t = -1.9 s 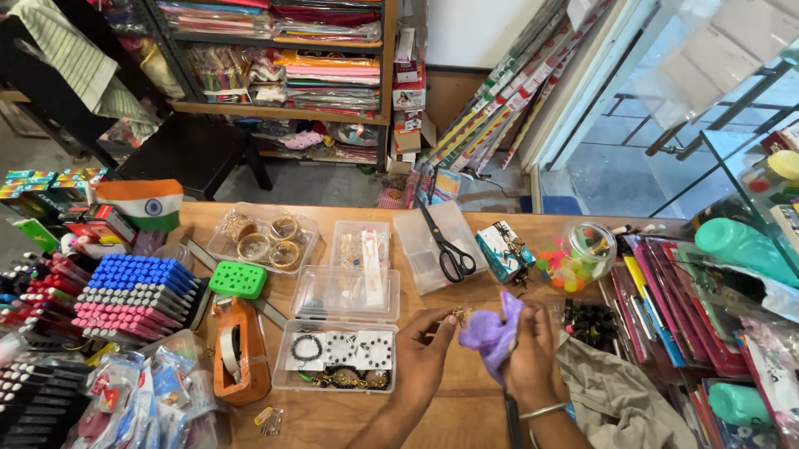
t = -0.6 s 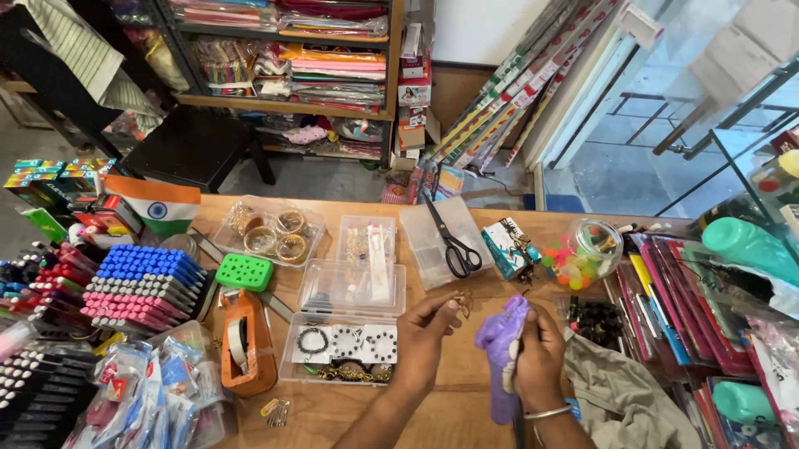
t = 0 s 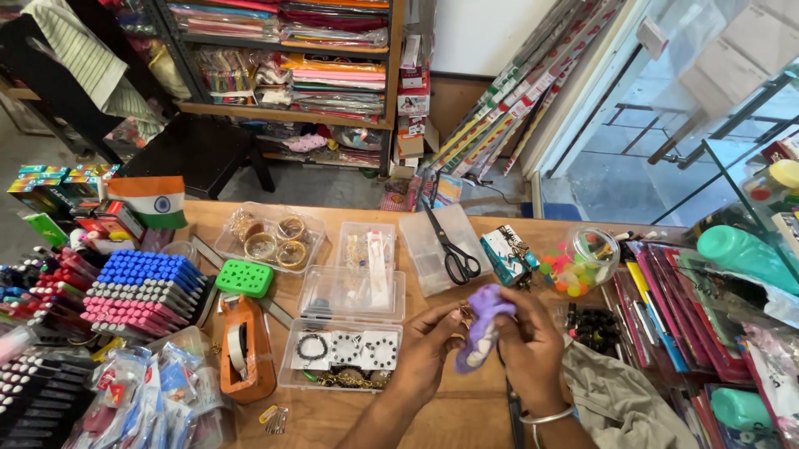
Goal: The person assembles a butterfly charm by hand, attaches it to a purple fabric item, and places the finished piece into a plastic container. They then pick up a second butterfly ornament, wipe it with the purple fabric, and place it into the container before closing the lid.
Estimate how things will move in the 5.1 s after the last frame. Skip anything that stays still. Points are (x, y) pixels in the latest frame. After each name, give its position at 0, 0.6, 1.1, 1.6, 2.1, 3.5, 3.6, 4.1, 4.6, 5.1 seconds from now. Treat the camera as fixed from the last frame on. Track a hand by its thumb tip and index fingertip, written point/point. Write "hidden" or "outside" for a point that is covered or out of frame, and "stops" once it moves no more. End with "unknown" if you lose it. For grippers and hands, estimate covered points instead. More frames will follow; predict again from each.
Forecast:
purple cloth with white ruffle: (483, 324) (486, 352) (491, 349) (484, 362) (491, 356) (506, 343) (504, 336) (475, 339) (490, 347) (506, 324)
gold butterfly ornament: (464, 316) (471, 323) (480, 323) (478, 326) (486, 324) (466, 309) (470, 307) (474, 312) (473, 304) (491, 278)
left hand: (456, 315)/(466, 305) (466, 323)/(475, 313) (473, 331)/(479, 321) (474, 333)/(480, 323) (481, 331)/(486, 324) (461, 313)/(464, 304) (462, 314)/(464, 302) (466, 323)/(466, 304) (466, 315)/(463, 297) (486, 298)/(489, 287)
right hand: (500, 314)/(504, 291) (488, 323)/(492, 297) (497, 324)/(495, 309) (486, 334)/(484, 318) (497, 320)/(488, 325) (548, 327)/(536, 322) (542, 330)/(527, 322) (478, 331)/(478, 312) (503, 328)/(505, 314) (509, 305)/(531, 290)

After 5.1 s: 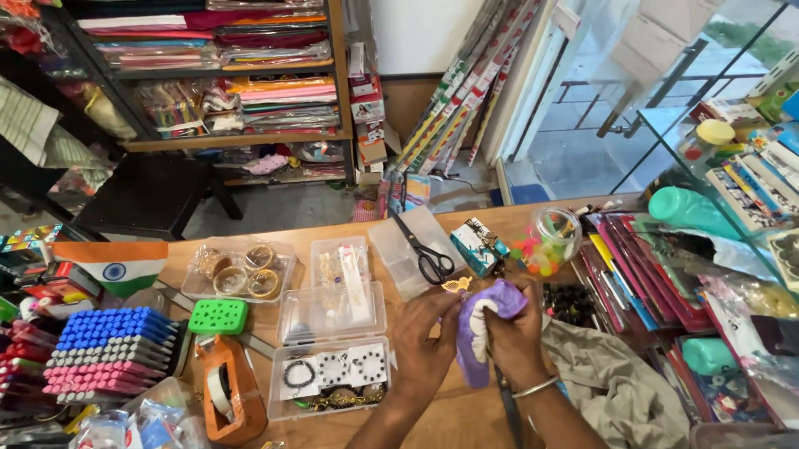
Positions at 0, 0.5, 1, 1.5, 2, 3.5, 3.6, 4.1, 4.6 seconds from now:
purple cloth with white ruffle: (482, 324) (490, 319) (490, 315) (490, 319) (494, 312) (472, 356) (476, 348) (472, 321) (492, 322)
gold butterfly ornament: (457, 286) (471, 285) (486, 278) (477, 280) (471, 287) (457, 298) (448, 297) (455, 304) (463, 312)
left hand: (455, 306)/(456, 295) (473, 303)/(472, 297) (479, 299)/(485, 287) (480, 301)/(479, 291) (482, 308)/(480, 287) (451, 314)/(452, 296) (445, 310)/(446, 293) (460, 323)/(461, 308) (449, 320)/(453, 303)
right hand: (482, 306)/(500, 287) (492, 295)/(494, 284) (487, 298)/(491, 281) (490, 300)/(486, 291) (480, 308)/(481, 292) (468, 328)/(468, 321) (481, 319)/(478, 317) (469, 315)/(468, 304) (506, 293)/(493, 290)

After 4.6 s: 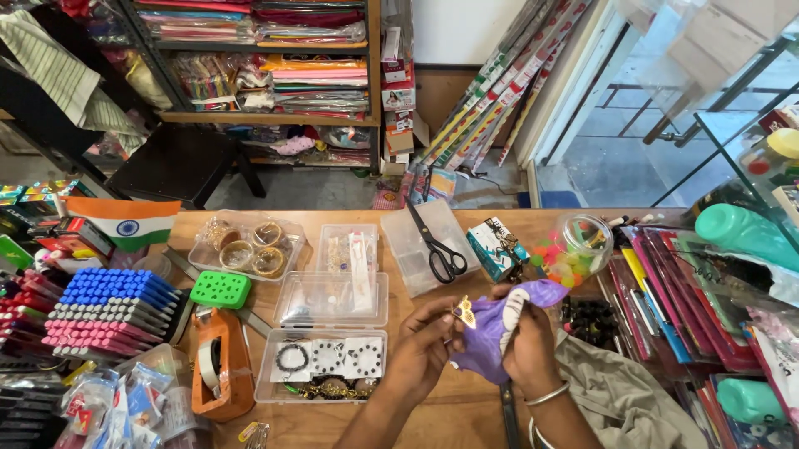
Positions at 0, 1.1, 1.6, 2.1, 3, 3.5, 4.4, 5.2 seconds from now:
purple cloth with white ruffle: (497, 327) (493, 347) (489, 338) (488, 343) (489, 349) (482, 352) (484, 320) (486, 341)
left hand: (448, 320)/(455, 301) (452, 315)/(456, 293) (464, 323)/(470, 303) (467, 324)/(475, 302) (476, 330)/(476, 304) (464, 309)/(472, 294) (447, 303)/(453, 287) (460, 324)/(467, 307)
right hand: (516, 297)/(502, 292) (511, 316)/(505, 321) (487, 303)/(486, 299) (487, 309)/(489, 307) (488, 308)/(492, 312) (492, 297)/(483, 302) (494, 325)/(515, 299) (477, 311)/(482, 294)

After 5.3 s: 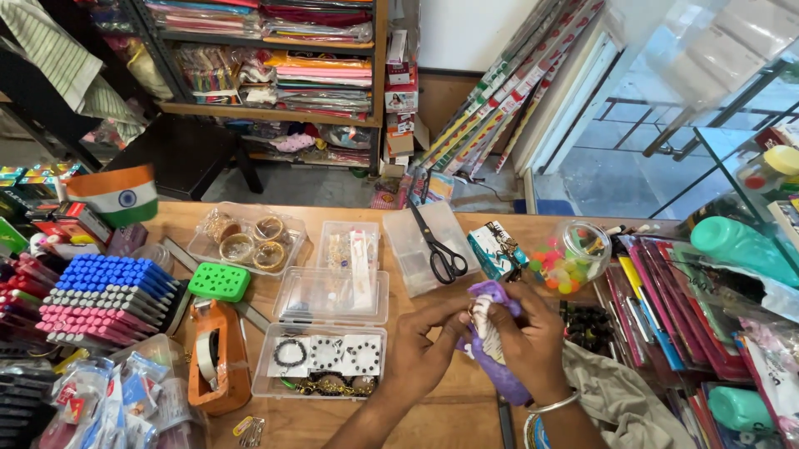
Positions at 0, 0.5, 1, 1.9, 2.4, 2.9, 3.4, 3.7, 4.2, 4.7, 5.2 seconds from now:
purple cloth with white ruffle: (492, 338) (494, 312) (487, 338) (495, 349) (491, 351) (498, 357) (500, 381) (501, 389) (487, 398) (472, 407) (467, 408)
gold butterfly ornament: (470, 305) (475, 310) (476, 319) (477, 302) (457, 347) (444, 377) (435, 398) (435, 402) (368, 370) (347, 377) (328, 384)
left hand: (467, 318)/(475, 300) (464, 317)/(467, 300) (465, 326)/(467, 305) (462, 323)/(474, 308) (453, 308)/(455, 290) (422, 331)/(426, 324) (428, 403)/(431, 380) (432, 403)/(436, 398) (364, 366)/(366, 351) (333, 375)/(339, 363) (398, 360)/(401, 354)
right hand: (489, 305)/(491, 289) (518, 295)/(522, 284) (513, 307)/(509, 285) (492, 312)/(496, 296) (489, 312)/(494, 298) (505, 318)/(512, 304) (502, 344)/(505, 330) (503, 351)/(505, 338) (490, 360)/(489, 347) (480, 376)/(477, 363) (514, 344)/(517, 336)

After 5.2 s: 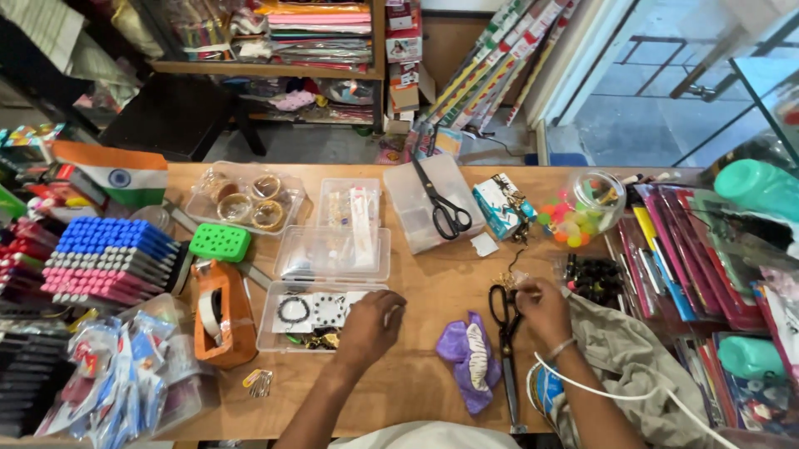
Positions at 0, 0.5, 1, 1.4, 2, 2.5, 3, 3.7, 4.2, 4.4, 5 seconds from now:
gold butterfly ornament: (507, 277) (507, 277) (507, 277) (474, 280) (473, 290) (478, 280) (480, 274) (482, 269) (486, 282) (492, 288) (484, 285)
left hand: (400, 310)/(403, 304) (437, 324)/(440, 320) (443, 327)/(445, 323) (457, 290)/(460, 291) (463, 291)/(466, 288) (460, 283)/(473, 277) (472, 289)/(474, 271) (476, 288)/(482, 273) (479, 285)/(487, 280) (485, 288)/(492, 282) (478, 278)/(487, 279)
right hand: (517, 295)/(521, 287) (524, 280)/(531, 265) (495, 287)/(500, 270) (485, 299)/(484, 286) (476, 308)/(472, 301) (485, 294)/(480, 289) (491, 285)/(485, 280) (490, 287)/(490, 283) (500, 301)/(499, 292) (504, 301)/(504, 291) (497, 295)/(498, 287)

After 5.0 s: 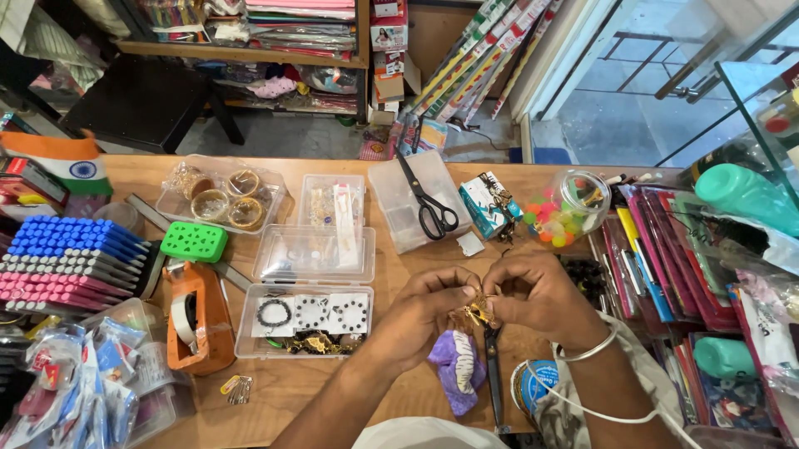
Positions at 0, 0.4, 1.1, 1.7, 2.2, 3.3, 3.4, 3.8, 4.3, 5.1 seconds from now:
purple cloth with white ruffle: (458, 369) (458, 369) (458, 369) (458, 369) (458, 369) (458, 369) (458, 369) (453, 359) (481, 344) (479, 342)
gold butterfly ornament: (479, 312) (478, 308) (487, 252) (503, 246) (504, 254) (413, 269) (397, 272) (403, 273) (432, 269) (457, 280)
small gold ornament: (464, 317) (466, 320) (440, 317) (427, 315) hidden (416, 310) (416, 310) (416, 310) hidden hidden
left hand: (469, 290)/(479, 290) (468, 290)/(478, 291) (430, 285)/(430, 284) (421, 299)/(419, 293) (483, 271)/(481, 263) (411, 278)/(412, 280) (395, 278)/(396, 281) (401, 283)/(402, 280) (429, 293)/(428, 284) (454, 313)/(451, 298)
right hand: (489, 308)/(490, 298) (490, 314)/(491, 306) (503, 266)/(500, 259) (520, 252)/(505, 251) (517, 264)/(505, 261) (470, 287)/(471, 287) (463, 312)/(470, 307) (463, 323)/(465, 321) (489, 296)/(489, 282) (468, 293)/(472, 284)

